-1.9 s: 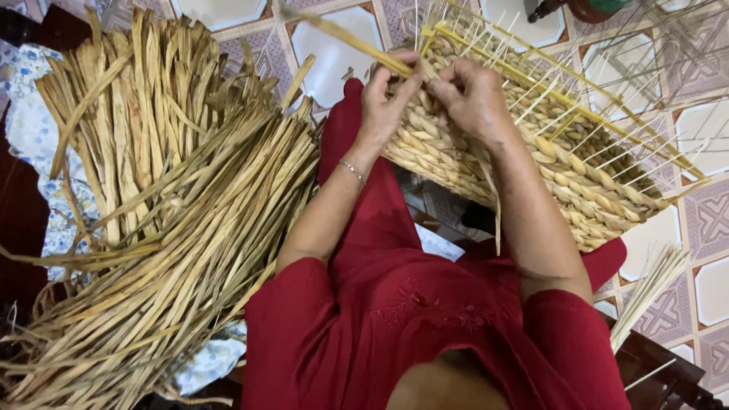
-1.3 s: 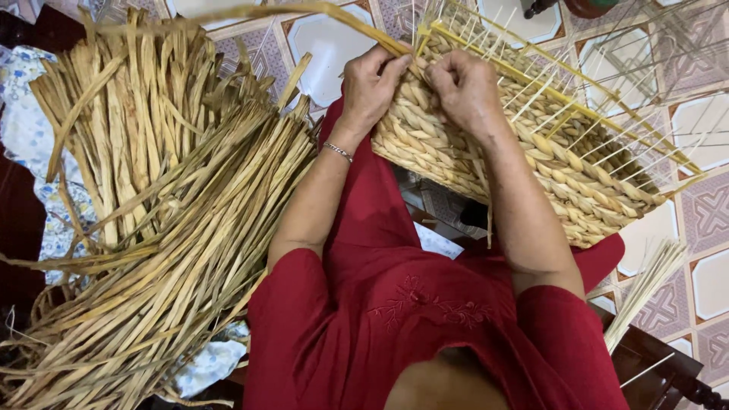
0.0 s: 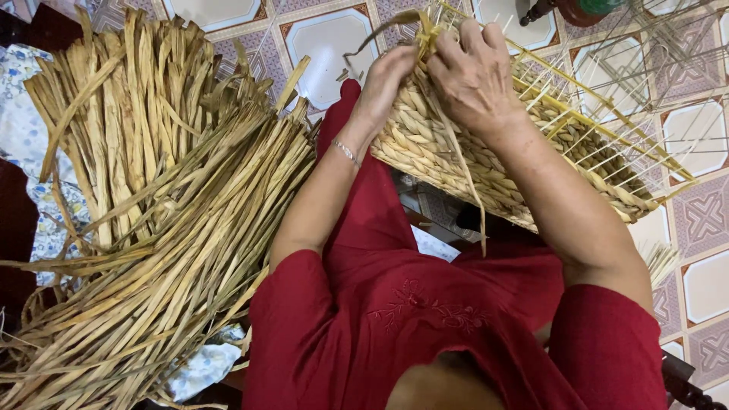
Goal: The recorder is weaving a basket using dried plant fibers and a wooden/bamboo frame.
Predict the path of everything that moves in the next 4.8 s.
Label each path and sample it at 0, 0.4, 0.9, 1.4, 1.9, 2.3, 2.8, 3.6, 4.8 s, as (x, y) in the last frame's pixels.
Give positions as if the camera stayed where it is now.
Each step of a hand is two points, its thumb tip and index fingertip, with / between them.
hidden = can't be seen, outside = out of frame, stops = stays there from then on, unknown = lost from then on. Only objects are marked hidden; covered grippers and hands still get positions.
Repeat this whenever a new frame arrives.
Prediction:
woven basket with yellow frame: (524, 131) (525, 132) (522, 136) (523, 138) (521, 142) (520, 130) (526, 137) (532, 139) (499, 138)
long golden fiber strand: (396, 19) (409, 13) (425, 34) (471, 71) (529, 139) (517, 122) (547, 168) (482, 142) (445, 106)
thin pale fiber strand: (465, 171) (440, 169) (450, 173) (447, 155) (454, 153) (455, 159) (431, 92) (456, 75) (450, 82)
left hand: (412, 55)/(424, 54) (411, 61)/(418, 55) (409, 61)/(414, 56) (412, 56)/(414, 52) (415, 60)/(414, 59) (444, 52)/(439, 41) (420, 67)/(442, 55) (436, 78)/(435, 73) (225, 107)/(229, 103)
right hand: (433, 68)/(440, 63) (433, 64)/(435, 57) (446, 94)/(448, 87) (488, 148)/(512, 143) (626, 243)/(644, 262) (550, 182)/(564, 177) (444, 99)/(447, 91) (462, 73)/(479, 75) (465, 102)/(469, 102)

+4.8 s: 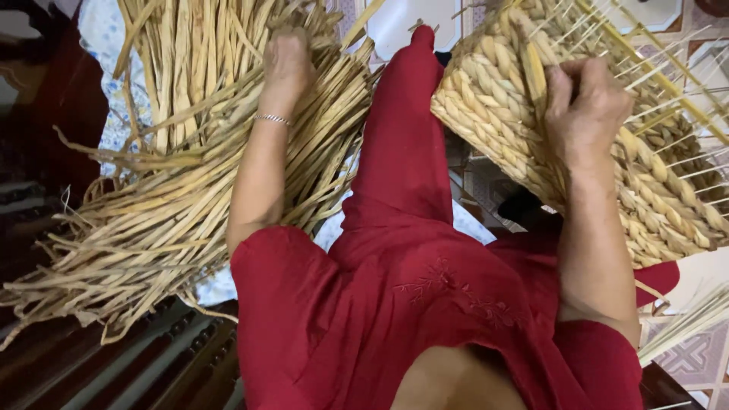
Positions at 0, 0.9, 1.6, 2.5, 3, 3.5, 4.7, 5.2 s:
woven basket with yellow frame: (592, 125) (621, 141) (631, 144) (636, 143) (631, 144) stops
long golden fiber strand: (535, 80) (562, 166) (652, 262) (725, 149) (593, 74) (660, 173) (571, 128) (556, 113)
thin pale fiber strand: (549, 51) (588, 100) hidden hidden hidden hidden hidden hidden
olive-tan fiber strand: (256, 82) (668, 155) (671, 168) (640, 224) (567, 148) (545, 116) outside (721, 215)
left hand: (300, 52)/(305, 48) (539, 38)/(544, 19) (515, 65)/(511, 63) (521, 69)/(561, 52) (547, 69)/(574, 43) (560, 41)/(575, 19) (554, 73)/(572, 61) (571, 50)/(599, 25)
right hand: (561, 77)/(567, 78) outside (533, 55)/(554, 65) (593, 72)/(600, 83) (622, 76)/(620, 71) (579, 94)/(590, 98) (602, 94)/(613, 82) (574, 102)/(591, 105)

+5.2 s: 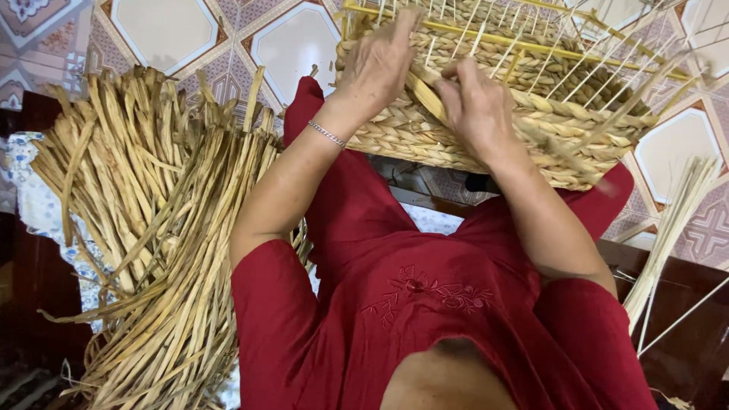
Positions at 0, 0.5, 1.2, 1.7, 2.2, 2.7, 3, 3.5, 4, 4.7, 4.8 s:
long golden fiber strand: (428, 98) (442, 89) (450, 70) (472, 89) (530, 110) (546, 105) (460, 88) (495, 157) (452, 119) (605, 123) (606, 111)
olive-tan fiber strand: (604, 120) (603, 155) (587, 164) (470, 111) (478, 123) (458, 108) (466, 95) (480, 72) (568, 153) (629, 156) (604, 148)
left hand: (408, 45)/(414, 19) (418, 65)/(426, 57) (419, 75)/(419, 73) (425, 50)/(427, 41) (416, 51)/(423, 40) (424, 64)/(429, 54) (426, 89)/(447, 61) (443, 92)/(443, 64) (434, 61)/(436, 47) (434, 106)/(462, 72) (449, 113)/(454, 88)
right hand: (440, 82)/(455, 78) (445, 102)/(459, 90) (445, 68)/(468, 61) (502, 111)/(515, 114) (630, 168)/(639, 160) (460, 143)/(470, 108) (489, 95)/(486, 90) (488, 81)/(490, 68) (462, 93)/(479, 88) (490, 91)/(490, 84) (479, 90)/(485, 83)

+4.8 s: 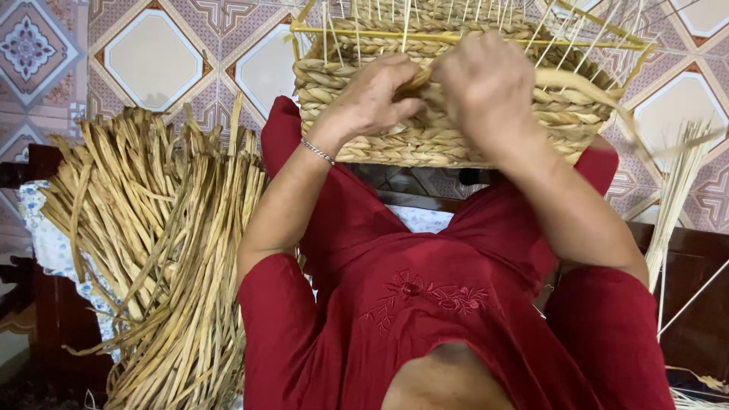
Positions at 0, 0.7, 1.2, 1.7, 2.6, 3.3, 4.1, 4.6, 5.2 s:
woven basket with yellow frame: (458, 85) (452, 83) (452, 83) (453, 81) (447, 81) (441, 97) (418, 99) (434, 92) (443, 86)
long golden fiber strand: (569, 82) (437, 80) (514, 95) (480, 127) (485, 149) (490, 209) (472, 234) (479, 235) (483, 158)
olive-tan fiber strand: (577, 120) (441, 101) (445, 98) (447, 67) (465, 82) (552, 101) (543, 99) (538, 98) (495, 78)
tan fiber strand: hidden hidden hidden hidden hidden hidden (205, 136) (408, 164) (650, 116)
left hand: (421, 106)/(423, 81) (412, 57)/(413, 55) (425, 61)/(440, 53) (434, 100)/(435, 84) (430, 56)/(426, 54) (407, 58)/(407, 42) (210, 166)/(213, 164) (396, 132)/(395, 126) (417, 65)/(412, 62)
right hand: (443, 79)/(447, 72) (448, 81)/(468, 78) (458, 101)/(463, 104) (457, 56)/(465, 55) (476, 84)/(492, 91) (441, 93)/(439, 79) (454, 96)/(442, 84) (486, 104)/(471, 103) (563, 86)/(555, 83)

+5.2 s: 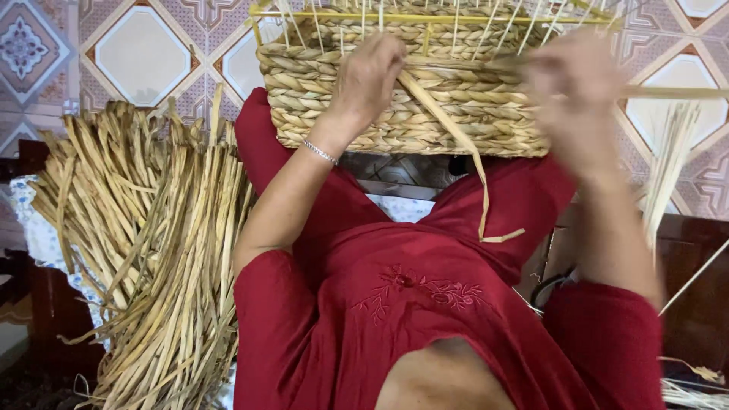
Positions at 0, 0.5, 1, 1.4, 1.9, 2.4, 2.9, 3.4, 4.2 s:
woven basket with yellow frame: (427, 77) (418, 76) (417, 72) (416, 73) (418, 70) (422, 72) (415, 75) stops
long golden fiber strand: (469, 146) (482, 217) (443, 107) (455, 14) (421, 9) (409, 11) (349, 5) (397, 63) (458, 80)
olive-tan fiber strand: (478, 66) (534, 64) (533, 51) hidden hidden hidden hidden hidden hidden
tan fiber strand: (632, 92) (540, 83) (534, 82) (582, 99) (544, 115) (546, 163) (540, 164) (538, 166) (456, 115)
left hand: (400, 58)/(394, 56) (395, 80)/(387, 80) (396, 56)/(407, 32) (406, 66)/(410, 53) (403, 45)/(403, 40) (416, 63)/(413, 74) (400, 30)/(397, 34) (402, 47)/(405, 43) (410, 60)/(410, 63)
right hand: (542, 69)/(534, 65) (409, 68)/(429, 68) (456, 116)/(463, 100) (493, 16)/(479, 2) (440, 63)/(431, 50) (429, 46)/(427, 51) (444, 45)/(431, 31) (448, 47)/(454, 53) (506, 71)/(499, 84)

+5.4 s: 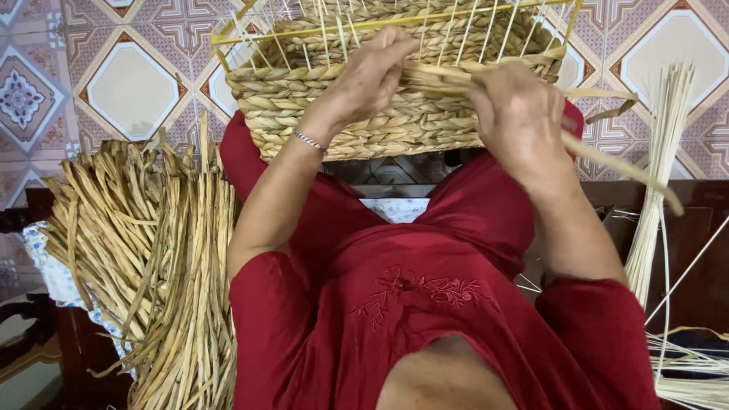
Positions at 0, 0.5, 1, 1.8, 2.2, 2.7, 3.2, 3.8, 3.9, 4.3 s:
woven basket with yellow frame: (396, 77) (399, 78) (399, 82) (395, 85) (393, 82) (389, 85) (382, 83) (385, 81) (387, 83) (390, 85)
tan fiber strand: (592, 154) (493, 138) (437, 96) (592, 60) (470, 64) (455, 78) (466, 83) (482, 102) (477, 98) (471, 100)
left hand: (400, 67)/(417, 56) (433, 92)/(420, 77) (414, 63)/(411, 52) (424, 94)/(443, 60) (436, 78)/(441, 52) (431, 58)/(429, 48) (430, 59)/(445, 50) (451, 76)/(455, 56) (449, 83)/(450, 66) (441, 80)/(439, 74)
right hand: (474, 90)/(477, 87) (483, 53)/(486, 51) (443, 72)/(463, 57) (472, 63)/(481, 63) (487, 59)/(494, 55) (467, 80)/(489, 73) (493, 95)/(494, 85) (500, 61)/(508, 57) (478, 75)/(498, 47) (471, 67)/(498, 54)

